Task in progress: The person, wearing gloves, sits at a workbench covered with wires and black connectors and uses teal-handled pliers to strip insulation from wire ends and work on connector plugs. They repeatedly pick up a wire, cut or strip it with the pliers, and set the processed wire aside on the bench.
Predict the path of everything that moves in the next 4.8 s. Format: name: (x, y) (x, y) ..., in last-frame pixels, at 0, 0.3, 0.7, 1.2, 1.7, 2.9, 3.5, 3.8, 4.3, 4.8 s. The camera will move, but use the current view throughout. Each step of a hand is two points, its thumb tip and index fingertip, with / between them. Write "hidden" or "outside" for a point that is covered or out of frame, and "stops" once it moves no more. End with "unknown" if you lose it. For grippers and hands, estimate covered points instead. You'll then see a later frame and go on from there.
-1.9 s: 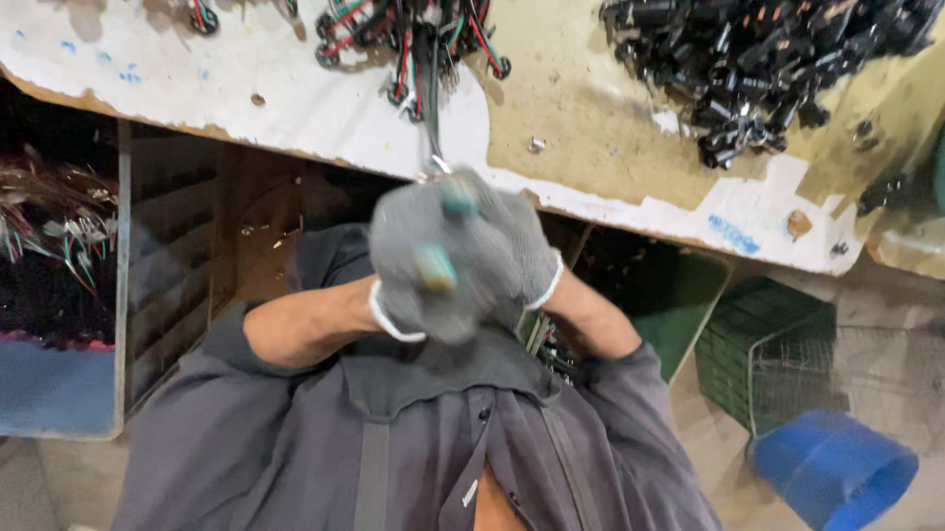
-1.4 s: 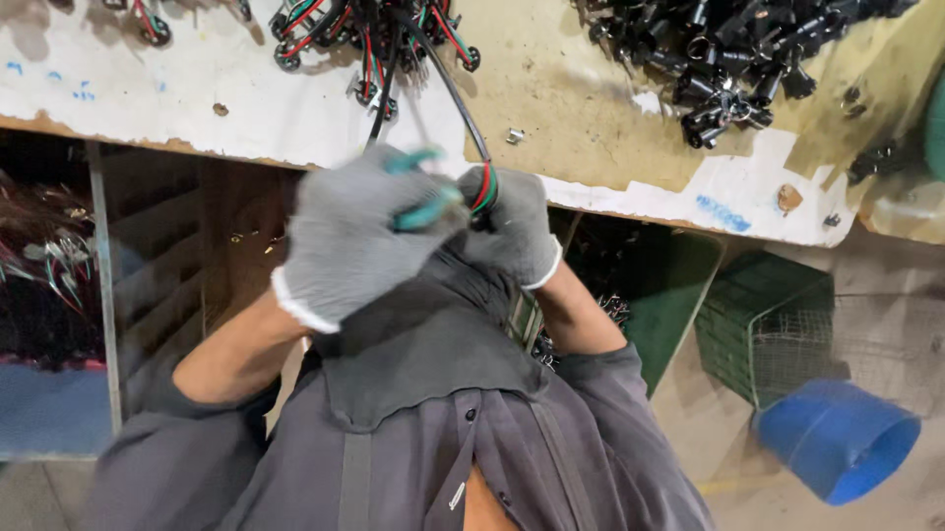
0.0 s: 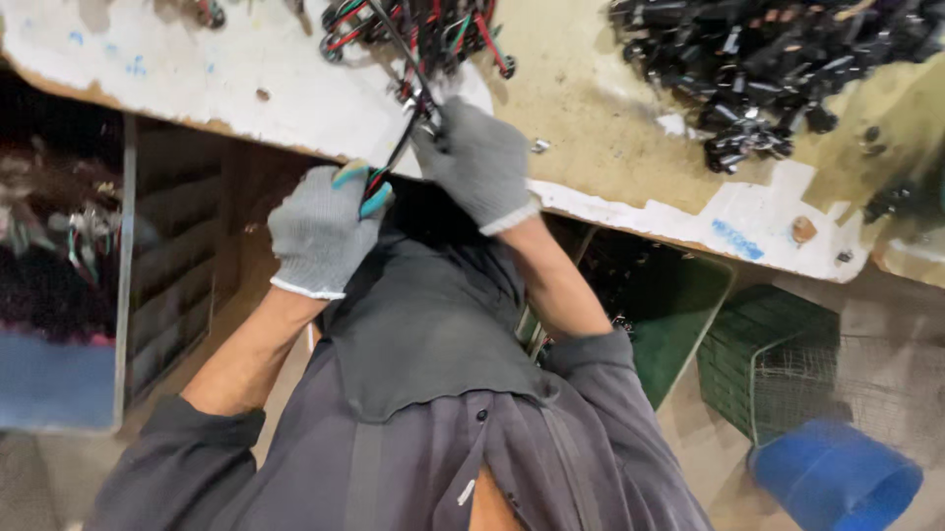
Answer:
teal-handled pliers: (362, 192) (325, 158) (350, 115) (334, 113) (415, 194) (425, 127) (428, 161) (428, 185) (473, 401) (374, 103)
black cable with red and green wires: (406, 130) (381, 119) (391, 60) (409, 37) (505, 131) hidden hidden hidden hidden hidden
black cable with red and green wires: hidden hidden hidden hidden hidden (411, 24) (473, 98) (461, 99) (366, 202) hidden
black plastic socket: (434, 130) (588, 134) (943, 83) (527, 205) (482, 228) hidden hidden hidden hidden hidden
left hand: (373, 194)/(352, 177) (363, 158)/(353, 147) (375, 128)/(366, 109) (401, 139)/(401, 114) (441, 211)/(430, 195) (431, 147)/(417, 132) (468, 192)/(474, 161) (451, 212)/(460, 176) (482, 326)/(495, 295) (404, 138)/(390, 116)
right hand: (424, 132)/(453, 131) (590, 86)/(610, 88) (924, 64)/(939, 68) (487, 192)/(519, 176) (439, 245)/(462, 204) unknown

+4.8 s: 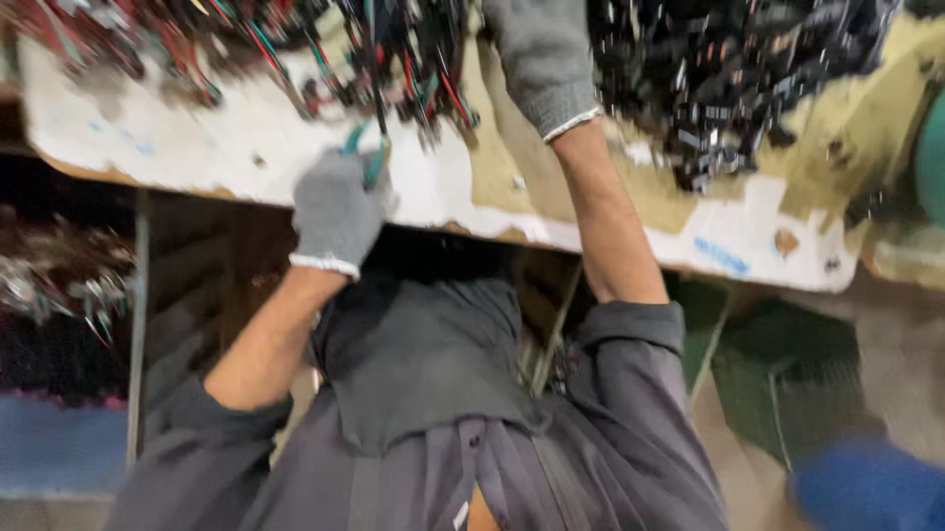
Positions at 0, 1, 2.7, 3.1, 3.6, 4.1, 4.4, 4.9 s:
teal-handled pliers: (363, 158) (314, 159) (482, 409) (383, 154) (413, 165) (351, 182) (416, 231) (460, 431)
black cable with red and green wires: (375, 74) (354, 82) (337, 257) hidden hidden hidden hidden hidden
black cable with red and green wires: hidden hidden hidden (428, 92) (435, 93) (434, 118) (463, 148) (413, 230)
black plastic socket: hidden hidden hidden hidden (620, 61) (482, 245) (467, 257) hidden
left hand: (393, 187)/(379, 168) (360, 175)/(360, 143) (503, 372)/(509, 350) (408, 154)/(398, 154) (423, 194)/(409, 172) (411, 212)/(416, 177) (448, 241)/(457, 206) (476, 378)/(472, 355)

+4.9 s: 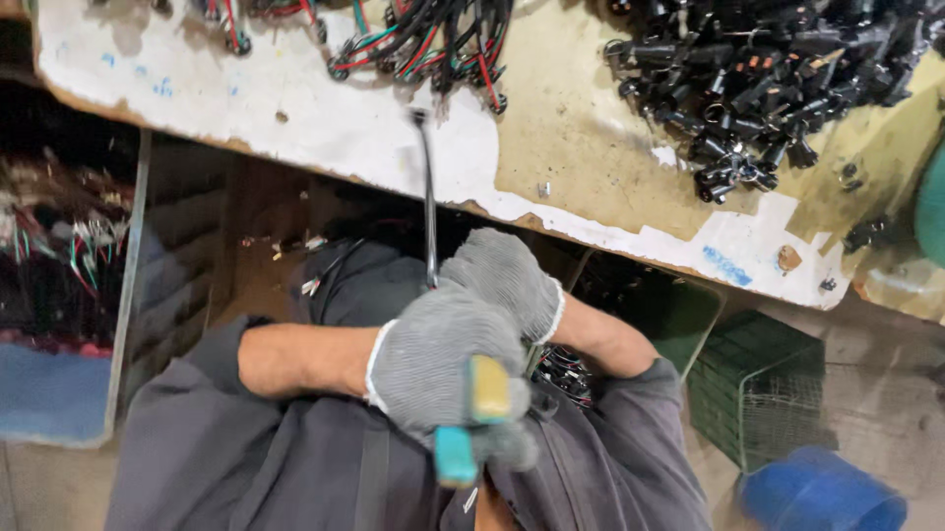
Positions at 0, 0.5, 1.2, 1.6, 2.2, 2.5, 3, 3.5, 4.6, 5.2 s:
teal-handled pliers: (472, 413) (368, 117) (451, 134) (446, 102) (424, 200) (372, 163) (492, 251) (437, 95) (452, 87) (456, 87)
black cable with red and green wires: hidden (429, 34) (492, 61) (494, 30) (512, 142) (505, 138) (374, 244) hidden hidden hidden
black plastic socket: hidden hidden hidden (603, 194) (496, 249) (493, 249) hidden hidden hidden hidden
left hand: (491, 362)/(491, 339) (383, 127)/(384, 109) (432, 135)/(421, 129) (428, 129)/(422, 125) (468, 240)/(466, 224) (461, 235)/(450, 224) (498, 266)/(488, 226) (423, 102)/(426, 93) (444, 95)/(438, 95) (444, 96)/(439, 95)
right hand: (445, 300)/(450, 281) (632, 79)/(634, 50) (678, 115)/(682, 114) (559, 173)/(579, 181) (460, 279)/(478, 221) (457, 271)/(476, 242) (453, 330)/(452, 287) (396, 289)/(385, 239) (399, 279)/(389, 242) (397, 275)/(389, 242)

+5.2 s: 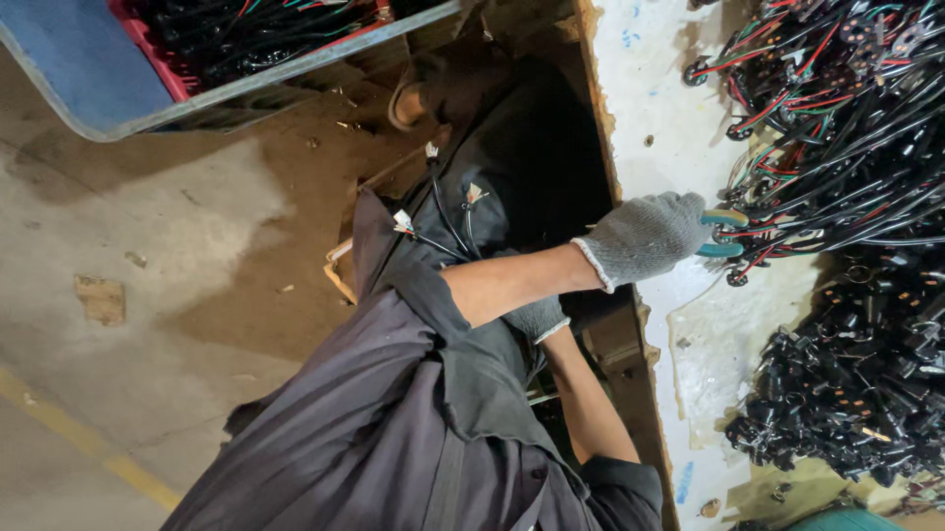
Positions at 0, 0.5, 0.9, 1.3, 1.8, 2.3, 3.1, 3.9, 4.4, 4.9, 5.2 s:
teal-handled pliers: (715, 233) (709, 232) (709, 230) (708, 230) (716, 232) (714, 231) (727, 222) (703, 249) (657, 222) (639, 214) (696, 191)
black cable with red and green wires: hidden hidden hidden hidden hidden hidden hidden hidden (746, 218) (740, 200) (807, 222)
black plastic socket: hidden hidden hidden hidden hidden hidden hidden hidden hidden (908, 295) (662, 316)
left hand: (699, 228)/(693, 221) (686, 229)/(687, 227) (686, 229)/(694, 226) (683, 231)/(690, 228) (685, 229)/(685, 225) (686, 232)/(694, 229) (709, 225)/(711, 218) (666, 248)/(675, 240) (635, 231)/(648, 219) (621, 244)/(634, 214) (686, 255)/(700, 237)
right hand: (476, 268)/(491, 237) (480, 280)/(493, 253) (482, 281)/(494, 255) (480, 284)/(495, 262) (482, 283)/(495, 262) (478, 287)/(494, 266) (486, 300)/(499, 276) (485, 283)/(495, 260) (801, 309)/(842, 304) (886, 271)/(931, 270) (666, 308)/(689, 295)

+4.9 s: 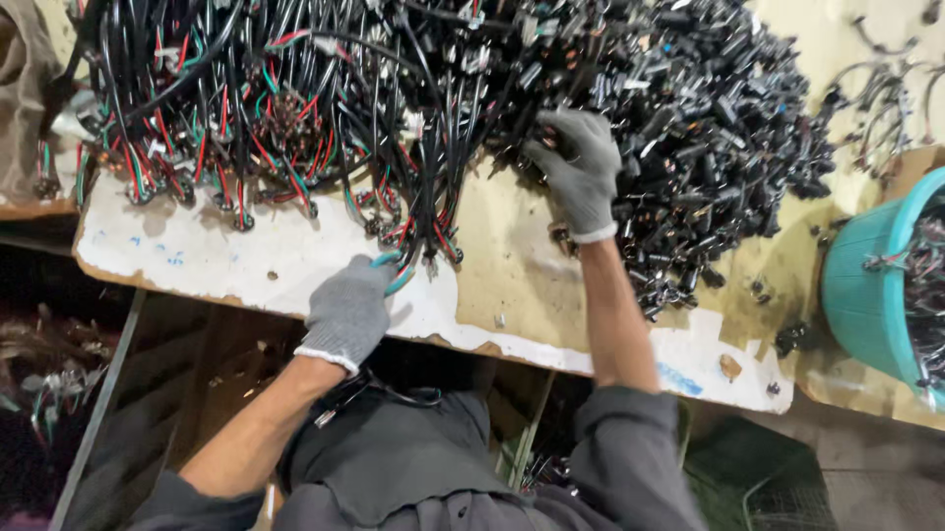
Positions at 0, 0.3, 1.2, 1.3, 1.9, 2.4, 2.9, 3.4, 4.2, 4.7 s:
teal-handled pliers: (391, 273) (335, 262) (353, 325) (252, 355) (401, 239) (392, 282) (354, 299) (408, 350) (409, 346) (307, 302)
black cable with red and green wires: (425, 199) (413, 200) (436, 271) (423, 287) (365, 392) hidden hidden hidden hidden hidden
black cable with red and green wires: hidden hidden hidden hidden hidden (426, 207) (423, 257) (429, 286) (442, 291) (428, 277)
black plastic socket: (555, 142) (442, 331) (441, 364) (433, 379) hidden hidden hidden hidden hidden hidden
black plastic socket: hidden hidden hidden hidden hidden (556, 221) (459, 347) (440, 381) (450, 392) (458, 381)
left hand: (403, 301)/(390, 275) (381, 296)/(392, 267) (398, 354)/(402, 328) (360, 358)/(350, 330) (413, 260)/(394, 253) (399, 297)/(400, 274) (398, 333)/(410, 299) (429, 365)/(442, 338) (432, 384)/(435, 361) (383, 368)/(377, 344)
right hand: (527, 145)/(540, 119) (435, 325)/(443, 298) (410, 385)/(428, 351) (407, 400)/(425, 368) (443, 353)/(446, 328) (524, 209)/(542, 190) (428, 365)/(449, 329) (417, 402)/(420, 360) (418, 423)/(425, 362) (413, 404)/(437, 372)

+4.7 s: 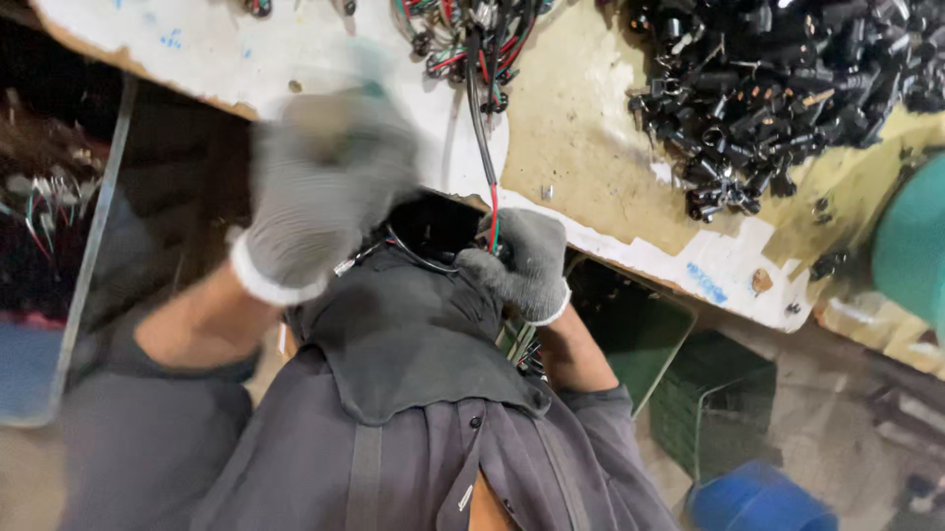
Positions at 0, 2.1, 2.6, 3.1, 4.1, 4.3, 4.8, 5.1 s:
teal-handled pliers: (351, 118) hidden hidden (430, 34) (412, 129) (419, 122) (425, 130) (416, 161)
black cable with red and green wires: hidden hidden hidden hidden hidden (474, 61) (499, 66) (484, 76)
black plastic socket: hidden hidden hidden hidden (546, 178) (549, 175) (501, 210) (528, 231)
heap of black plastic sockets: (753, 81) hidden hidden (739, 99) stops

